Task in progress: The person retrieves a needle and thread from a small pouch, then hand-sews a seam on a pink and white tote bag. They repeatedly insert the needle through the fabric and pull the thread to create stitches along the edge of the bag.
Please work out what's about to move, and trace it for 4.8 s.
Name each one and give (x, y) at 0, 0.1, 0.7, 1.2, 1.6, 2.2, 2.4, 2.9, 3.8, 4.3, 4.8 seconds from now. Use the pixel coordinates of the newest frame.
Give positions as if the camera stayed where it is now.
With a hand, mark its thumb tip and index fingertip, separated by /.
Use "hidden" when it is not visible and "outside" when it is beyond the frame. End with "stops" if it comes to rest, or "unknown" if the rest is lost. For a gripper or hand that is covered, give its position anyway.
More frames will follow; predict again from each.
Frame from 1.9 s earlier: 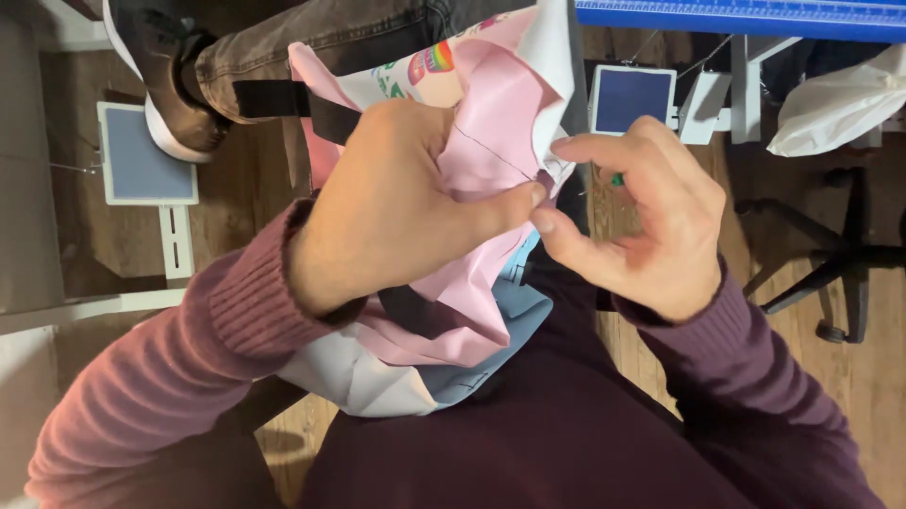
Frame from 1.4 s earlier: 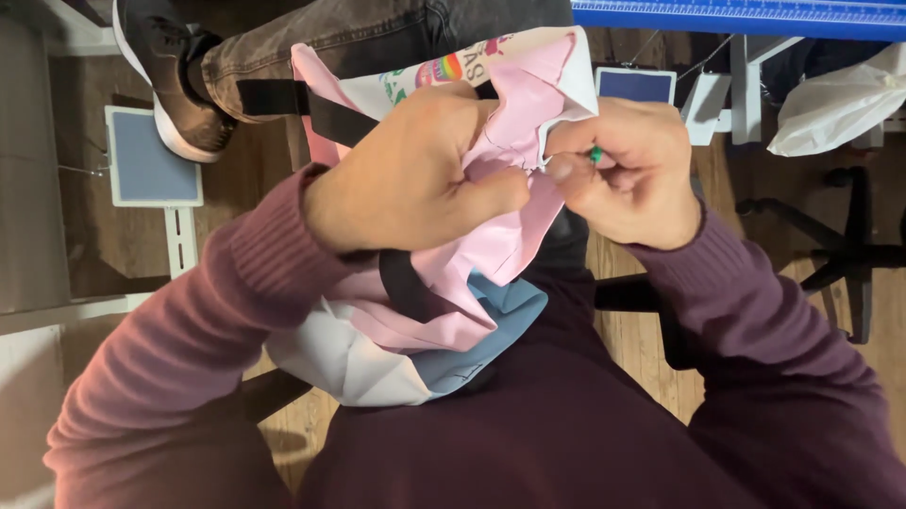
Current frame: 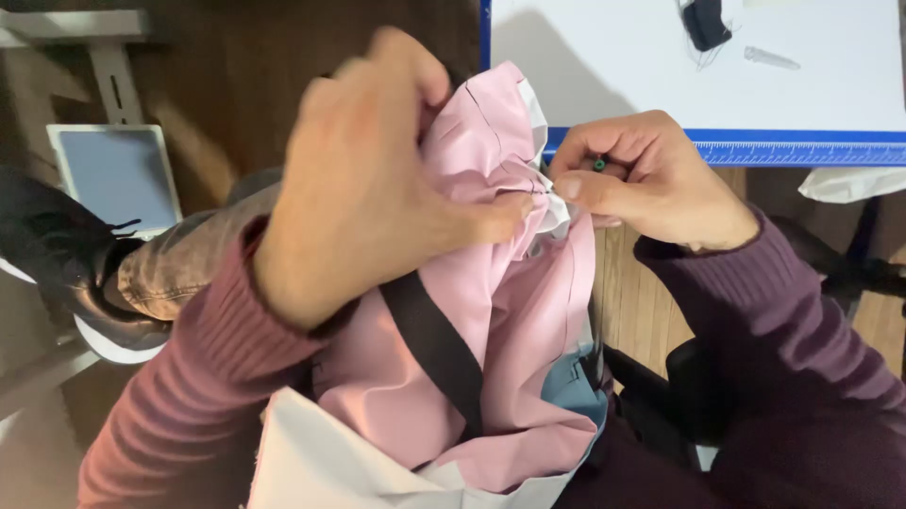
pink and white tote bag: (460, 311) (460, 300) (470, 331) (465, 324) (463, 318) (460, 315) (459, 317) (461, 313) stops
green-handled seam ripper: (599, 164) (603, 159) (661, 152) (569, 225) (574, 253) (571, 250) (572, 250) (567, 240) stops
left hand: (509, 202)/(429, 126) (511, 186)/(440, 69) (515, 242)/(532, 207) (509, 241)/(507, 203) (507, 240)/(513, 209) (507, 240)/(508, 207) (505, 239)/(508, 208) (502, 232)/(507, 208) (516, 233)/(511, 213) stops
right hand: (565, 182)/(560, 195) (565, 184)/(562, 189) (648, 177)/(625, 154) (566, 238)/(592, 211) (580, 246)/(600, 226) (572, 271)/(591, 259) (574, 264)/(592, 255) (575, 245)/(589, 245) (568, 241)/(574, 226) (568, 241)/(580, 229) (567, 240)/(581, 232)

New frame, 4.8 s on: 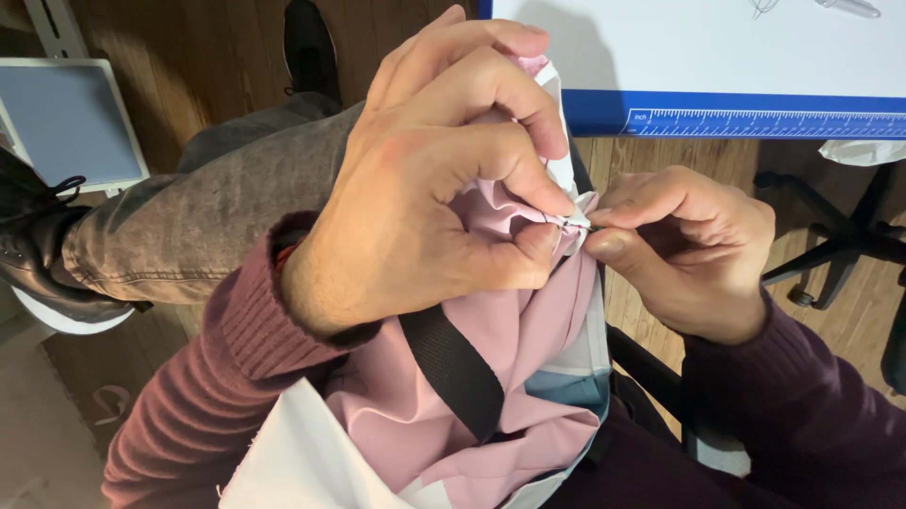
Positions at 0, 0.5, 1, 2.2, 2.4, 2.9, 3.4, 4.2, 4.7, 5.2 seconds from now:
pink and white tote bag: (484, 325) (483, 323) (480, 322) (488, 334) (482, 347) (465, 374) (481, 389) (497, 389) stops
green-handled seam ripper: (593, 228) (594, 229) (589, 226) (642, 204) (653, 227) (645, 233) (746, 297) (595, 295) (593, 292) (587, 282)
left hand: (551, 236)/(540, 215) (554, 235)/(541, 211) (549, 231)/(540, 214) (536, 246)/(480, 98) (520, 266)/(417, 191) (506, 313)/(487, 262) (556, 294)/(542, 271) (547, 302)/(522, 273) (556, 311)/(526, 278) (554, 314)/(537, 276)
right hand: (592, 235)/(609, 227) (590, 235)/(609, 229) (585, 234)/(602, 225) (651, 211)/(642, 184) (580, 260)/(601, 217) (583, 247)/(590, 237) (781, 294)/(721, 275) (583, 307)/(602, 289) (581, 306)/(598, 285) (574, 296)/(590, 274)

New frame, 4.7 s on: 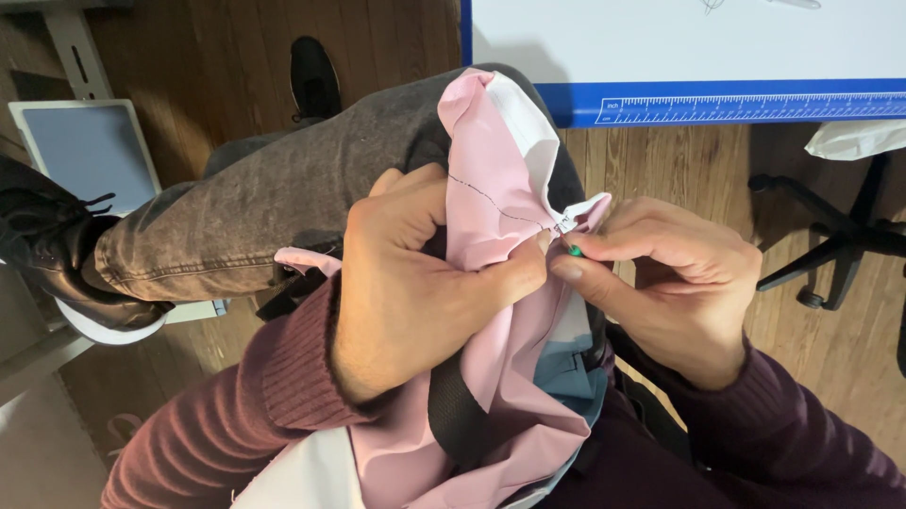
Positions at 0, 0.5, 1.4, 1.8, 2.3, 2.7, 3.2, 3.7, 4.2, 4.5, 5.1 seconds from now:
green-handled seam ripper: (573, 250) (568, 243) (563, 239) (693, 190) (637, 198) (725, 183) (576, 246) (579, 240) (576, 245) (573, 247) (569, 250)
right hand: (565, 266)/(576, 241) (558, 259)/(569, 234) (556, 254)/(568, 231) (622, 214)/(635, 193) (571, 225)/(584, 217) (688, 210)/(636, 195) (580, 270)/(586, 244) (588, 253)/(596, 240) (585, 257)/(586, 246) (583, 262)/(582, 249) (578, 265)/(578, 251)

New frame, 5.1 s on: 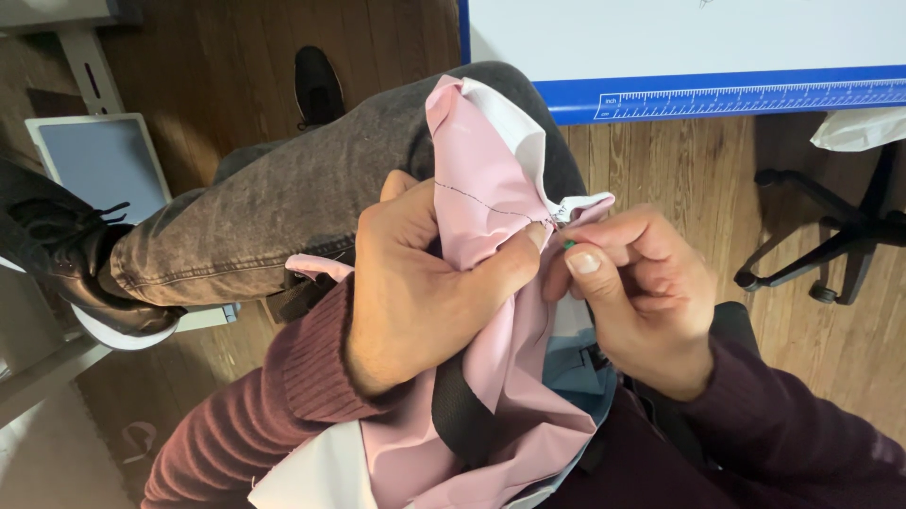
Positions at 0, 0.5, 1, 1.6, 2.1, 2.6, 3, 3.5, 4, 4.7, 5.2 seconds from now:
green-handled seam ripper: (568, 243) (618, 219) (624, 203) (725, 239) (570, 232) (567, 233) (566, 234) (567, 237) (561, 231) (570, 217) (633, 188)
left hand: (533, 244)/(521, 227) (530, 249)/(520, 227) (531, 245)/(519, 230) (528, 224)/(530, 217) (526, 224)/(525, 220) (533, 226)/(529, 222) (530, 227)/(528, 223) (537, 229)/(530, 225) (536, 229)/(528, 225) (533, 229)/(526, 227) (526, 234)/(516, 234)
right hand: (577, 257)/(577, 244) (602, 225)/(604, 211) (567, 219)/(569, 205) (748, 230)/(708, 214) (574, 243)/(581, 221) (564, 249)/(578, 226) (564, 246)/(580, 227) (563, 251)/(580, 228) (558, 246)/(573, 225) (580, 217)/(584, 208) (560, 209)/(569, 195)

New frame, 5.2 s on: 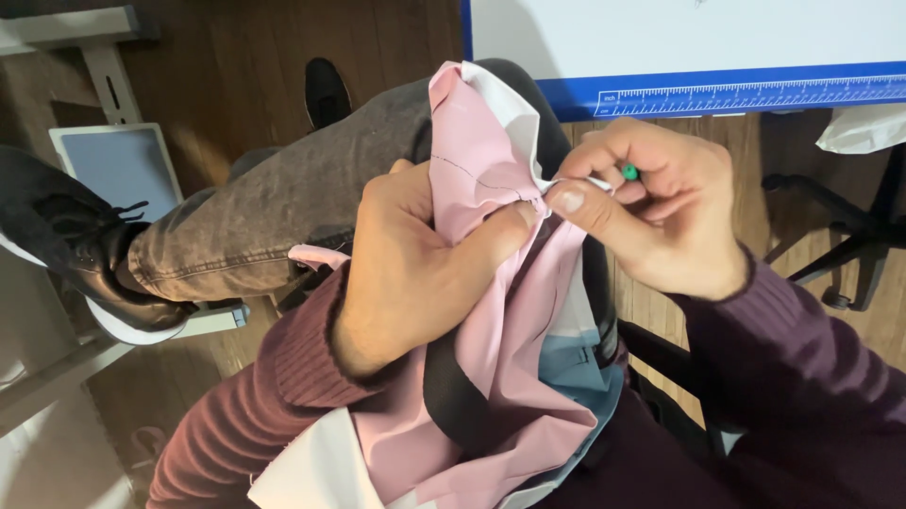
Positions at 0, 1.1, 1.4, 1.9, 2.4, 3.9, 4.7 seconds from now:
green-handled seam ripper: (628, 173) (558, 219) (560, 217) (553, 214) (554, 216) (630, 178) (583, 244)
left hand: (524, 215)/(516, 217) (530, 208)/(526, 210) (536, 211)/(527, 212) (529, 209)/(525, 212) (530, 212)/(526, 214) (536, 234)/(534, 238) (541, 225)/(536, 227)
right hand: (558, 195)/(567, 181) (574, 246)/(575, 214) (569, 240)/(573, 214) (558, 235)/(564, 213) (557, 236)/(562, 214) (593, 197)/(591, 191) (588, 265)/(586, 241)

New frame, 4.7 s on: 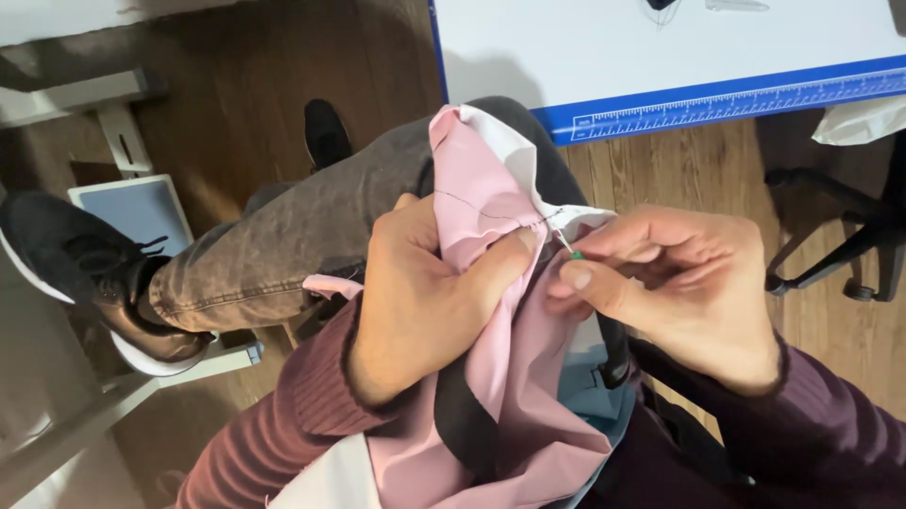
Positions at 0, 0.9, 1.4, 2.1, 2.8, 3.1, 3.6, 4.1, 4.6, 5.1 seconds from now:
green-handled seam ripper: (573, 253) (562, 239) (569, 229) (563, 244) (565, 241) (564, 246) (562, 242) stops
right hand: (580, 272)/(576, 250) (570, 256)/(561, 250) (576, 244)/(576, 238) (567, 260)/(574, 260) (571, 256)/(565, 245) (567, 260)/(566, 250) stops

